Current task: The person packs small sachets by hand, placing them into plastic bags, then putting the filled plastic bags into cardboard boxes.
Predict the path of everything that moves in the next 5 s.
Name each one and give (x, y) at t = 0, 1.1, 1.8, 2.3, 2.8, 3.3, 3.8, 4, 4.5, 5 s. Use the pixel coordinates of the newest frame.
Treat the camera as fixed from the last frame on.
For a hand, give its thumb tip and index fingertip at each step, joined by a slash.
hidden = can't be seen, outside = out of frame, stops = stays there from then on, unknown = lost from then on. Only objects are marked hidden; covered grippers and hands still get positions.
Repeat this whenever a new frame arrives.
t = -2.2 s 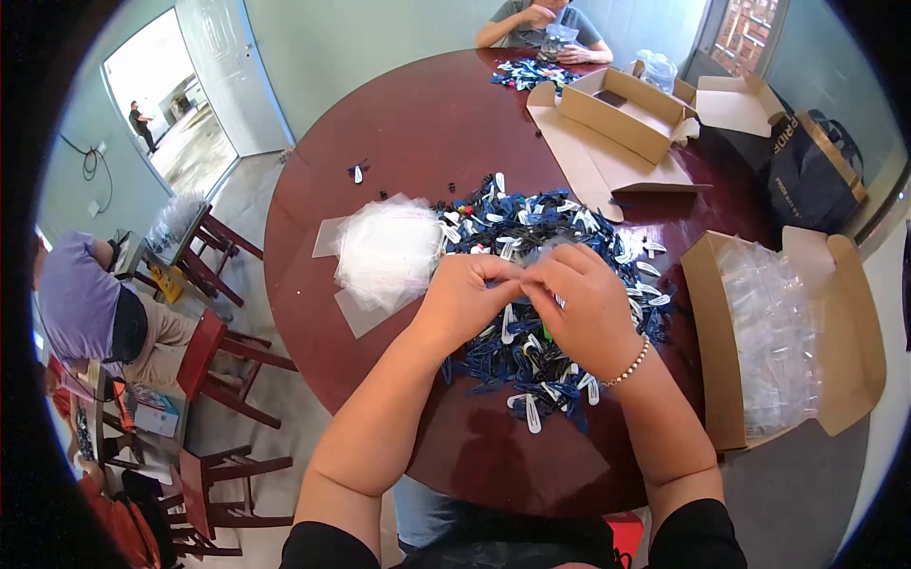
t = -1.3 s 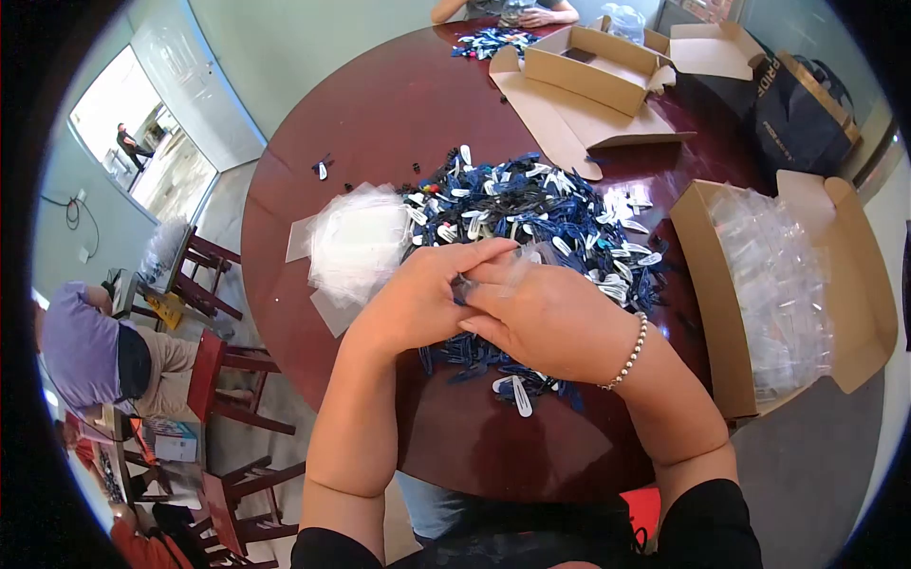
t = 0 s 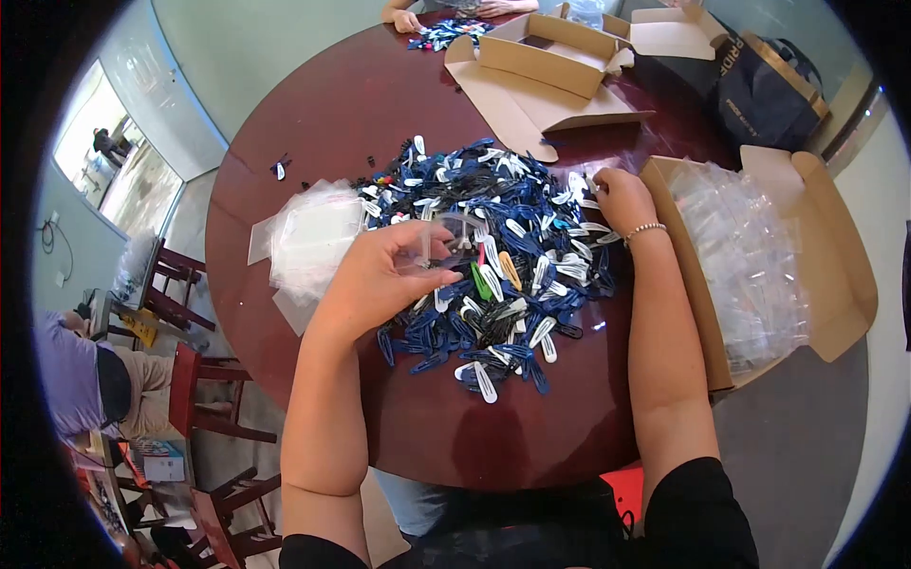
clear plastic zip bag: (441, 242) (432, 224) (441, 252) (421, 213) (377, 190) (337, 175) (336, 172) (348, 170) (374, 176) (375, 173)
white snap hair clip: (591, 185) (552, 173) (458, 236) hidden hidden hidden hidden hidden hidden hidden
left hand: (446, 283)/(446, 242) (448, 268)/(443, 235) (467, 288)/(462, 255) (448, 256)/(454, 225) (403, 212)/(410, 198) (363, 196)/(370, 187) (361, 194)/(371, 188) (369, 197)/(378, 188) (395, 208)/(397, 199) (395, 209)/(397, 196)
right hand: (599, 188)/(600, 184) (559, 170)/(558, 164) (481, 240)/(483, 232) (477, 207)/(475, 185) (473, 301)/(461, 277) (414, 286)/(393, 273) (400, 292)/(384, 284) (413, 293)/(400, 283) (439, 258)/(433, 253) (396, 310)/(376, 300)

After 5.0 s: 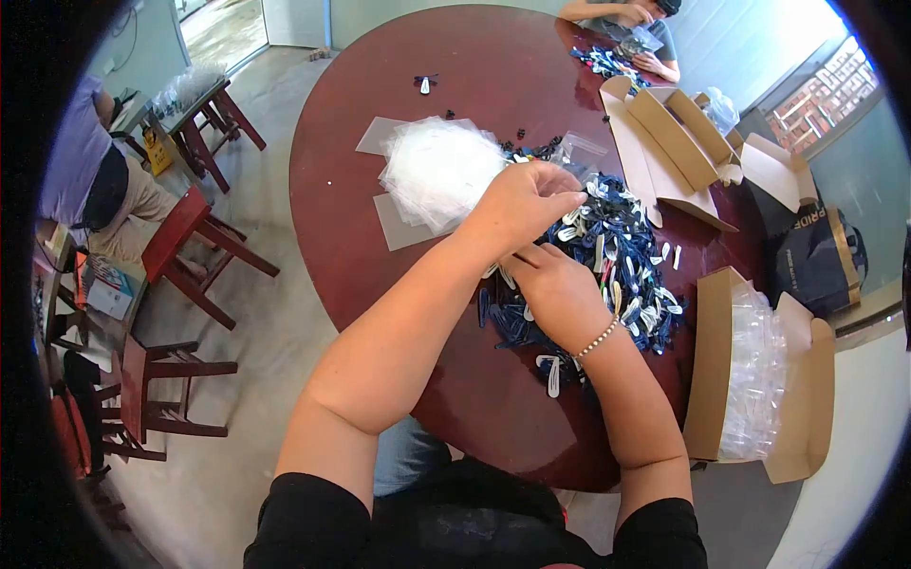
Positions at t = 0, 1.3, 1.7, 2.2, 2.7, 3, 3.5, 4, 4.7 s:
clear plastic zip bag: (575, 159) (607, 232) (614, 219) (620, 225) (656, 256) (760, 293) (751, 342) hidden hidden
small black claw clip: hidden (618, 227) (624, 240) (631, 255) (637, 270) (746, 295) (735, 340) hidden hidden
left hand: (581, 200)/(574, 187) (610, 272)/(608, 258) (620, 254)/(622, 242) (617, 266)/(621, 253) (621, 253)/(622, 253) (615, 262)/(614, 256) (614, 268)/(614, 261) (609, 271)/(610, 264) (608, 272)/(610, 265)
right hand: (521, 281)/(506, 262) (632, 236)/(629, 212) (640, 230)/(643, 203) (640, 224)/(651, 195) (682, 253)/(684, 257) (781, 294)/(776, 298) (757, 351)/(762, 348) (726, 385)/(743, 335) (708, 368)/(718, 325)

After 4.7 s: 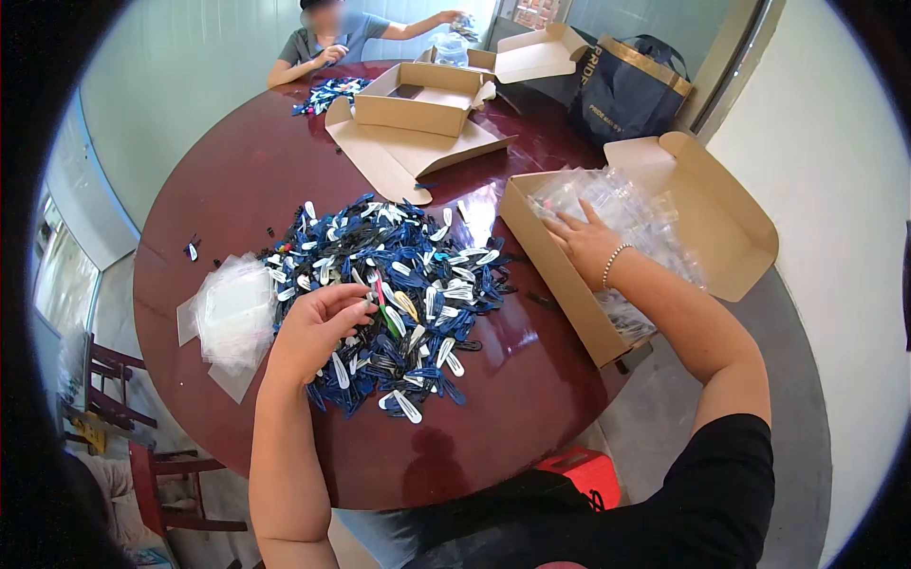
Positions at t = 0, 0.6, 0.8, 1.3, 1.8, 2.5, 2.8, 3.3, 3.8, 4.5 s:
clear plastic zip bag: hidden hidden hidden hidden hidden hidden hidden hidden (291, 287) (357, 189)
left hand: (360, 304)/(368, 291) (365, 307)/(370, 292) (364, 308)/(371, 293) (366, 310)/(372, 295) (312, 274)/(321, 267) (166, 285)/(180, 282) (213, 263)/(228, 266) (230, 260)/(242, 263) (246, 255)/(264, 264) (266, 271)/(263, 264)
right hand: (568, 274)/(544, 232) (585, 280)/(565, 239) (588, 311)/(561, 273) (606, 308)/(584, 281) (515, 286)/(498, 271) (275, 334)/(267, 318) (257, 342)/(252, 326) (258, 333)/(255, 319) (308, 279)/(316, 276) (395, 170)/(399, 176)

